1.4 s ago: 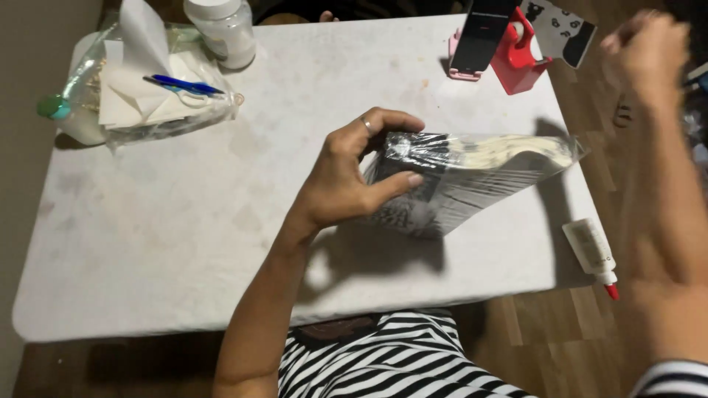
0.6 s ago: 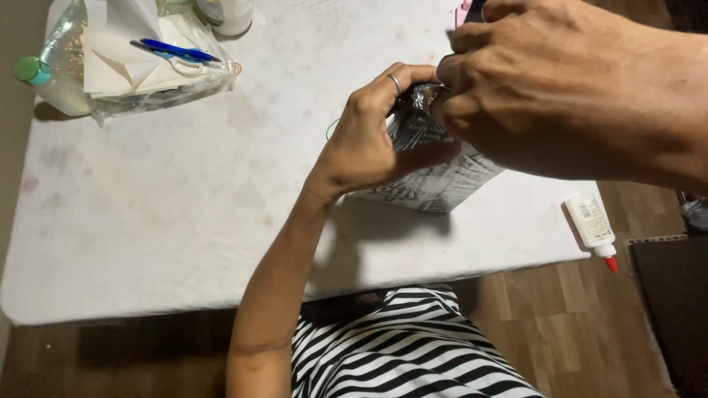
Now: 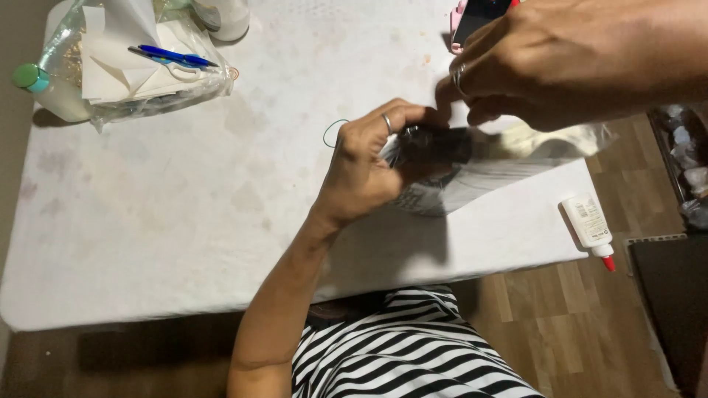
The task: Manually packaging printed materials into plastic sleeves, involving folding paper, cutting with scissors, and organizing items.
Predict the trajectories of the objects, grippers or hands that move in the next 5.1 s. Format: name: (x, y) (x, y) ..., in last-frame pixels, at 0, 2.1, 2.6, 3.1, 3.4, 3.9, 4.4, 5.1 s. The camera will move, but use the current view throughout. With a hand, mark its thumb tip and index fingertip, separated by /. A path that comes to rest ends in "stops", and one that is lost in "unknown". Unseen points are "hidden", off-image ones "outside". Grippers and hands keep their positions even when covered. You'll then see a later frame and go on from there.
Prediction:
plastic-wrapped pack of printed paper bags: (481, 164) (503, 124) (525, 145) (516, 131) (512, 128) (517, 116) (503, 125) (466, 164)
left hand: (440, 162)/(441, 123) (475, 147)/(472, 105) (496, 152)/(494, 133) (481, 145)/(484, 114) (476, 132)/(480, 110) (480, 119)/(482, 100) (450, 135)/(473, 92) (478, 133)/(471, 112)
right hand: (471, 113)/(449, 123) (599, 88)/(581, 68) (555, 35)/(558, 31) (549, 46)/(553, 39) (547, 48)/(552, 54) (542, 66)/(544, 67) (556, 80)/(565, 80) (505, 125)/(491, 116)

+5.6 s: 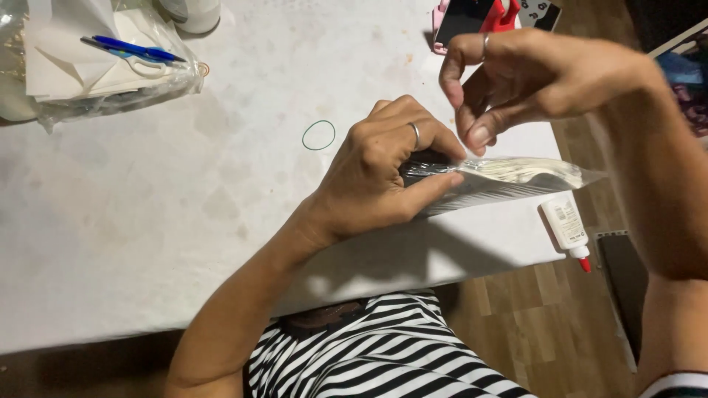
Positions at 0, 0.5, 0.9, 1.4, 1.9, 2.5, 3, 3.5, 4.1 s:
plastic-wrapped pack of printed paper bags: (492, 182) (500, 165) (520, 165) (532, 150) (538, 146) (514, 149) (471, 162) (480, 161) (499, 177)
left hand: (464, 176)/(457, 160) (459, 153)/(475, 129) (492, 156)/(480, 154) (510, 150)/(505, 138) (526, 134)/(514, 129) (496, 142)/(495, 116) (456, 123)/(490, 107) (490, 117)/(482, 110) (502, 158)/(496, 135)
right hand: (478, 139)/(461, 109) (496, 93)/(502, 86) (543, 28)/(534, 37) (530, 39)/(528, 36) (528, 50)/(536, 57) (589, 37)/(594, 40) (549, 120)/(527, 91) (542, 104)/(525, 104) (493, 156)/(486, 150)

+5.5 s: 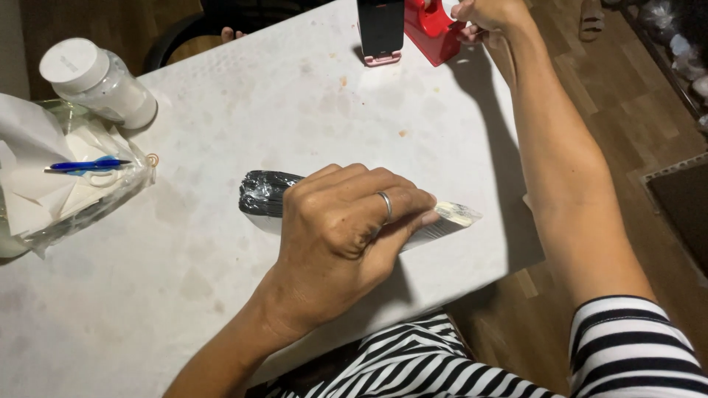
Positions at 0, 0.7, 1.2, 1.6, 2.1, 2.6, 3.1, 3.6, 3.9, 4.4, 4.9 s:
plastic-wrapped pack of printed paper bags: (365, 210) (369, 197) (355, 206) (355, 224) (349, 239) (343, 227) (339, 245) (339, 258) (346, 241) (355, 247) (346, 256)
left hand: (440, 207)/(427, 208) (445, 196)/(432, 197) (421, 196)/(410, 167) (432, 174)/(420, 154) (417, 185)/(411, 162) (434, 198)/(403, 200) (434, 273)/(420, 258) (429, 292)/(412, 262) (425, 287)/(408, 244) (423, 284)/(422, 222) (441, 266)/(447, 247)
right hand: (455, 12)/(459, 13) (457, 37)/(465, 40) (528, 26)/(535, 28) (489, 200)/(439, 152) (457, 176)/(453, 155) (467, 186)/(451, 174) (450, 260)/(430, 229) (437, 293)/(422, 242) (411, 258)/(387, 226) (451, 307)/(458, 240) (460, 296)/(459, 282)

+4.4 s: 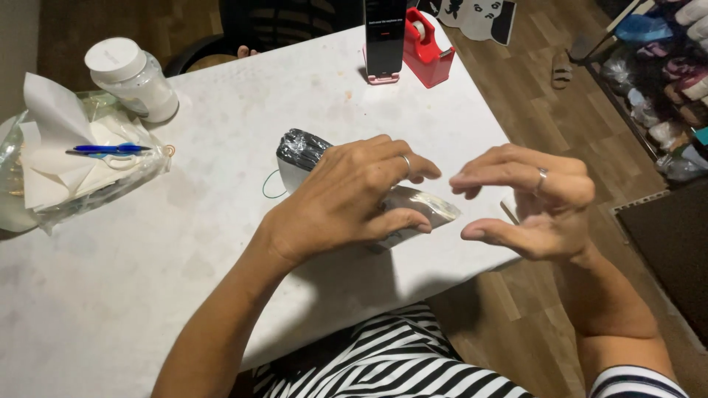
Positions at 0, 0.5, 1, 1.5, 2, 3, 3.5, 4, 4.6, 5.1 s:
plastic-wrapped pack of printed paper bags: (376, 193) (371, 193) (374, 196) (368, 190) (367, 181) (371, 169) (379, 161) (373, 167) (372, 185) (371, 188)
left hand: (431, 222)/(431, 173) (446, 206)/(451, 191) (443, 193)/(443, 190) (435, 201)/(433, 195) (427, 208)/(442, 189) (425, 189)/(423, 183) (433, 183)/(430, 177) (424, 189)/(425, 174) (429, 193)/(431, 174) (424, 197)/(424, 187)
right hand: (454, 236)/(460, 180) (463, 214)/(462, 203) (474, 219)/(463, 214) (459, 192)/(462, 194) (450, 141)/(451, 133) (452, 45)/(450, 48) (447, 66)/(454, 68) (494, 59)/(501, 56) (465, 187)/(490, 185) (463, 183)/(487, 183)

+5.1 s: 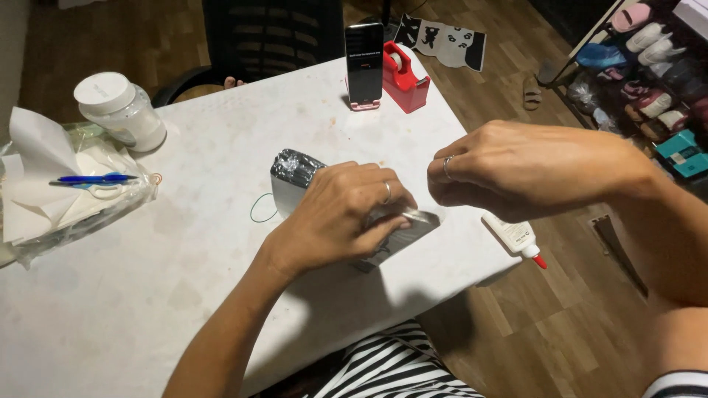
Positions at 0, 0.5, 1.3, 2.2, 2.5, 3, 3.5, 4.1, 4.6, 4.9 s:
plastic-wrapped pack of printed paper bags: (354, 210) (349, 217) (354, 225) (367, 228) (367, 229) (367, 226) (377, 225) (373, 211) (378, 213) (381, 224)
left hand: (405, 217)/(403, 208) (405, 224)/(396, 221) (393, 226)/(393, 205) (381, 200)/(379, 193) (381, 195)/(378, 188) (382, 187)/(379, 180) (384, 195)/(378, 187) (380, 182)/(381, 169) (377, 188)/(372, 182) (394, 213)/(373, 197)
right hand: (438, 203)/(461, 202) (423, 223)/(411, 211) (437, 83)/(441, 86) (426, 79)/(431, 83) (426, 93)/(427, 92) (428, 97)/(430, 95) (453, 95)/(445, 96) (401, 173)/(423, 168) (408, 165)/(414, 162) (407, 202)/(405, 192)

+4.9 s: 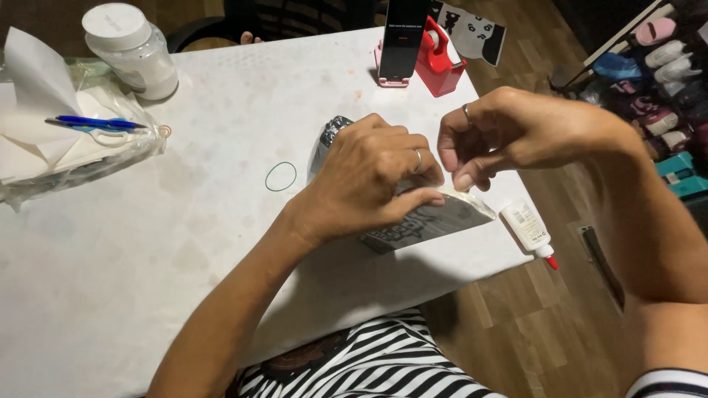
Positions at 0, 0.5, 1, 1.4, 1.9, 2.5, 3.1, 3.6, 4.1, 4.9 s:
plastic-wrapped pack of printed paper bags: (407, 208) (407, 210) (315, 217) (298, 222) stops
blue and white scissors: (100, 133) (100, 133) (100, 133) (100, 133) (100, 133) (100, 133) (108, 137) (227, 132) (374, 201) (380, 275)
folded white paper sheet: (39, 97) (39, 97) (39, 97) (39, 97) (39, 97) (15, 123) (28, 145) (95, 184) (252, 191) (277, 220)
blue pen: (100, 123) (100, 123) (100, 123) (100, 123) (100, 123) (100, 123) (105, 127) (133, 128) stops
left hand: (445, 199)/(427, 179) (420, 217)/(430, 130) (345, 134)/(336, 95) (305, 205)/(297, 177) (309, 214)/(296, 182) (52, 157)/(31, 154) (84, 161)/(71, 164) (111, 175)/(61, 146) (296, 206)/(311, 181) (323, 263)/(331, 225)
right hand: (460, 188)/(458, 178) (459, 218)/(452, 158) (415, 218)/(413, 207) (323, 201)/(306, 171) (313, 217)/(298, 183) (208, 140)/(202, 139) (124, 139)/(141, 140) (250, 156)/(242, 150) (373, 223)/(370, 216) (381, 290)/(380, 295)

